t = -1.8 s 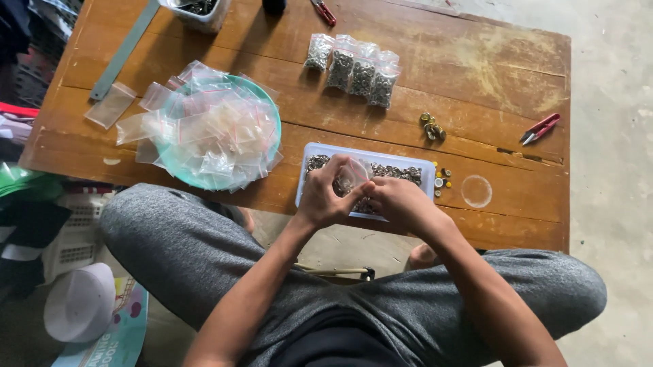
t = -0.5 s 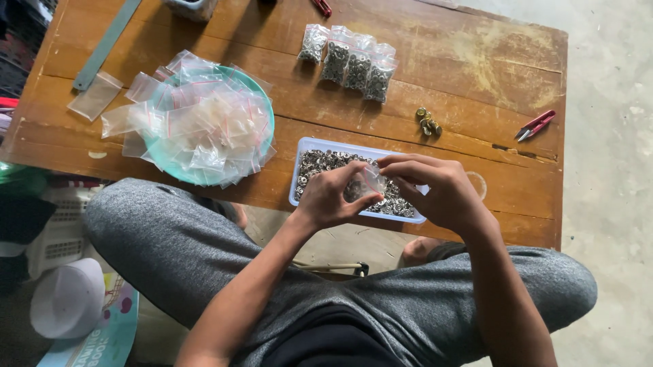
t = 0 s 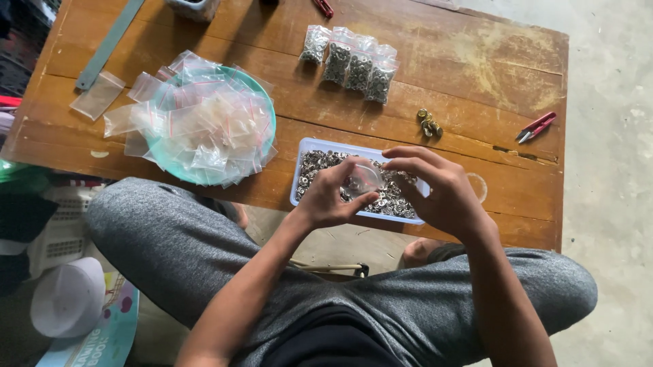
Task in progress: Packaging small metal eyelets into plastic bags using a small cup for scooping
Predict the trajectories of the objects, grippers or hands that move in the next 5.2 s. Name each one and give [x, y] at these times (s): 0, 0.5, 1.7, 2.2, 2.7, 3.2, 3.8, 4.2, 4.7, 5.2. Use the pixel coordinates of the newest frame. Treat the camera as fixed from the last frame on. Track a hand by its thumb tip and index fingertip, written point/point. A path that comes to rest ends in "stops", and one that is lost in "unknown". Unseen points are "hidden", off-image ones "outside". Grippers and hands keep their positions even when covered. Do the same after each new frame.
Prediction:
small clear zip bag with metal eyelets: [361, 180] [364, 185] [365, 193] [364, 193] [362, 196] [366, 194] [369, 192] [367, 192] [362, 181] [351, 178]
left hand: [378, 197]/[375, 166] [369, 195]/[376, 179] [369, 204]/[368, 192] [371, 203]/[375, 195] [374, 208]/[383, 193] [375, 204]/[371, 207] [380, 206]/[379, 199] [380, 205]/[379, 197] [379, 200]/[372, 186] [374, 191]/[362, 165]
right hand: [394, 178]/[383, 169] [385, 183]/[378, 171] [382, 201]/[376, 193] [385, 195]/[378, 191] [384, 195]/[373, 192] [383, 196]/[372, 190] [387, 185]/[375, 177] [387, 191]/[373, 182] [403, 170]/[398, 164] [381, 199]/[378, 188]

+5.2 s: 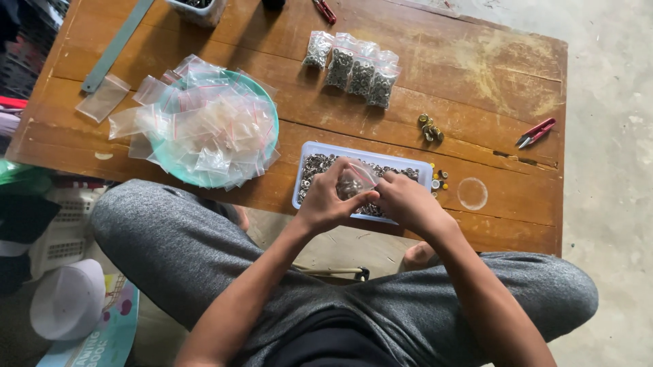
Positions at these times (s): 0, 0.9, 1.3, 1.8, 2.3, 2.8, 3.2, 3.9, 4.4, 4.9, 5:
small clear zip bag with metal eyelets: [354, 181] [367, 191] [368, 191] [369, 190] [372, 191] [370, 190] [369, 192] stops
left hand: [377, 194]/[365, 169] [384, 202]/[374, 180] [387, 203]/[375, 181] [387, 204]/[376, 179] [389, 207]/[381, 178] [378, 204]/[380, 179] [377, 207]/[382, 188] [383, 202]/[381, 198] [379, 202]/[378, 207] [381, 205]/[382, 201] [377, 202]/[379, 200]
right hand: [382, 202]/[380, 192] [392, 187]/[384, 176] [389, 188]/[381, 178] [385, 183]/[380, 164] [389, 176]/[378, 167] [394, 187]/[384, 176] [388, 193]/[379, 188] [391, 193]/[388, 189] [386, 196]/[376, 189] stops

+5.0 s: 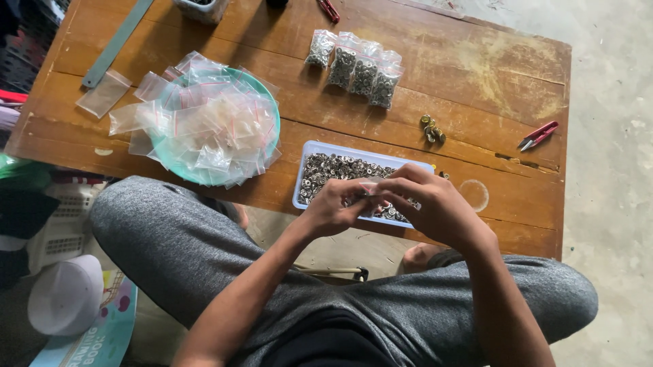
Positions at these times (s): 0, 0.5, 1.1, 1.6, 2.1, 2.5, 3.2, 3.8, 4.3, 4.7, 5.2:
small clear zip bag with metal eyelets: [366, 193] [364, 196] [368, 199] [372, 188] [363, 181] [358, 179] [372, 188] [362, 179] [356, 182] [362, 184] [369, 189]
left hand: [379, 203]/[381, 201] [377, 207]/[381, 203] [380, 206]/[386, 205] [378, 207]/[379, 191] [375, 198]/[373, 177] [374, 188]/[370, 179] [383, 201]/[380, 182] [376, 190]/[372, 172] [377, 192]/[367, 172] [374, 190]/[367, 173] [376, 197]/[371, 178]
right hand: [387, 196]/[376, 189] [384, 202]/[377, 194] [390, 206]/[381, 200] [400, 188]/[392, 179] [384, 204]/[378, 191] [389, 193]/[384, 185] [395, 182]/[387, 174] [397, 195]/[391, 193] [361, 195]/[368, 196] [390, 190]/[381, 177] [393, 185]/[382, 176]

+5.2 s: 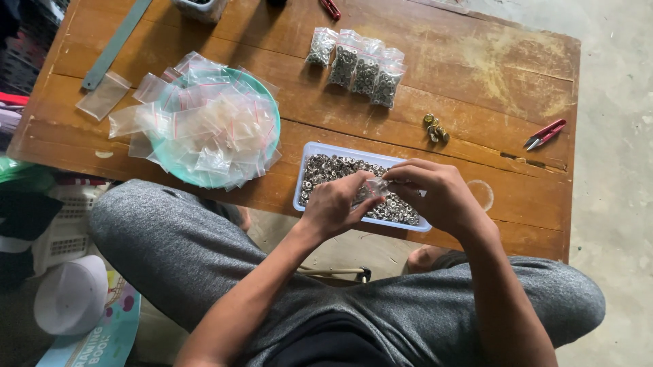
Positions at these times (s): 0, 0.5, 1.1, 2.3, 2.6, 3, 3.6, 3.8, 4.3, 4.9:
small clear zip bag with metal eyelets: [370, 192] [361, 181] [365, 187] [361, 173] [368, 172] [369, 166] [372, 174] stops
left hand: [377, 200]/[372, 180] [371, 193]/[368, 171] [367, 194]/[373, 182] [364, 184]/[359, 171] [377, 193]/[382, 167] [381, 182]/[385, 167] [381, 198]/[388, 165] [382, 199]/[390, 174] [379, 186]/[380, 179] [380, 185]/[379, 187]
right hand: [394, 189]/[384, 179] [405, 187]/[394, 180] [392, 185]/[381, 172] [398, 184]/[388, 175] [391, 176]/[382, 164] [397, 166]/[395, 162] [396, 169]/[386, 163] [395, 174]/[386, 165] [398, 164]/[392, 163] [391, 172]/[382, 169]

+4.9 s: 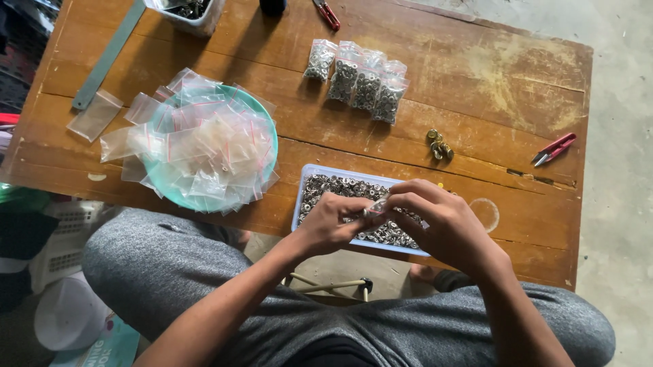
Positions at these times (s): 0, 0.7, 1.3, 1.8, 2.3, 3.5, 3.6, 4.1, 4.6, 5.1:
small clear zip bag with metal eyelets: [373, 210] [368, 211] [356, 203] [358, 203] [369, 210] [360, 201] [355, 198] [365, 202] [364, 204] [351, 199]
left hand: [382, 222]/[381, 223] [380, 219]/[385, 221] [378, 221]/[370, 198] [373, 210]/[367, 195] [377, 219]/[376, 206] [370, 219]/[367, 199] [374, 211]/[368, 194] [369, 212]/[366, 194] [375, 221]/[374, 198] [371, 208]/[370, 191]
right hand: [393, 211]/[384, 209] [393, 211]/[384, 207] [385, 217]/[373, 204] [387, 217]/[379, 211] [395, 210]/[384, 201] [366, 219]/[364, 218] [372, 223]/[368, 217] [392, 204]/[382, 193] [404, 187]/[392, 183] [360, 224]/[360, 218]

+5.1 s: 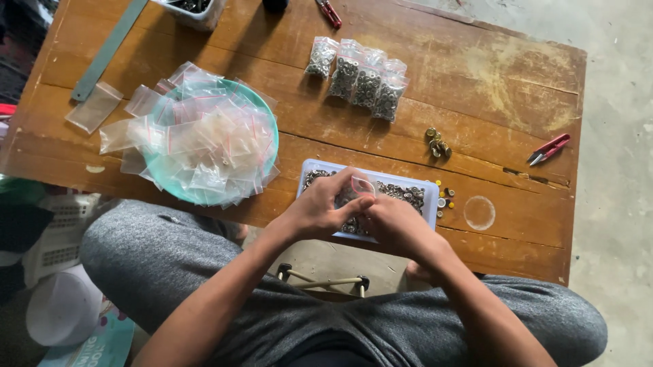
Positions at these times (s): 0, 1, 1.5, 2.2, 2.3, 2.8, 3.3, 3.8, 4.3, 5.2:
small clear zip bag with metal eyelets: [354, 192] [367, 202] [366, 202] [370, 206] [371, 203] [356, 182] [357, 182] [364, 197] [352, 183] [364, 197]
left hand: [374, 201]/[373, 185] [373, 217]/[369, 201] [378, 219]/[374, 202] [377, 230]/[384, 199] [375, 225]/[383, 194] [372, 197]/[370, 169] [371, 196]/[369, 174] [378, 210]/[374, 195] [374, 189]/[370, 187] [378, 205]/[374, 196]
right hand: [361, 219]/[361, 213] [386, 203]/[381, 195] [385, 206]/[379, 197] [397, 196]/[393, 191] [399, 190]/[396, 187] [378, 208]/[369, 206] [375, 211]/[377, 202] [388, 192]/[380, 187] [386, 202]/[384, 193] [396, 194]/[390, 184]

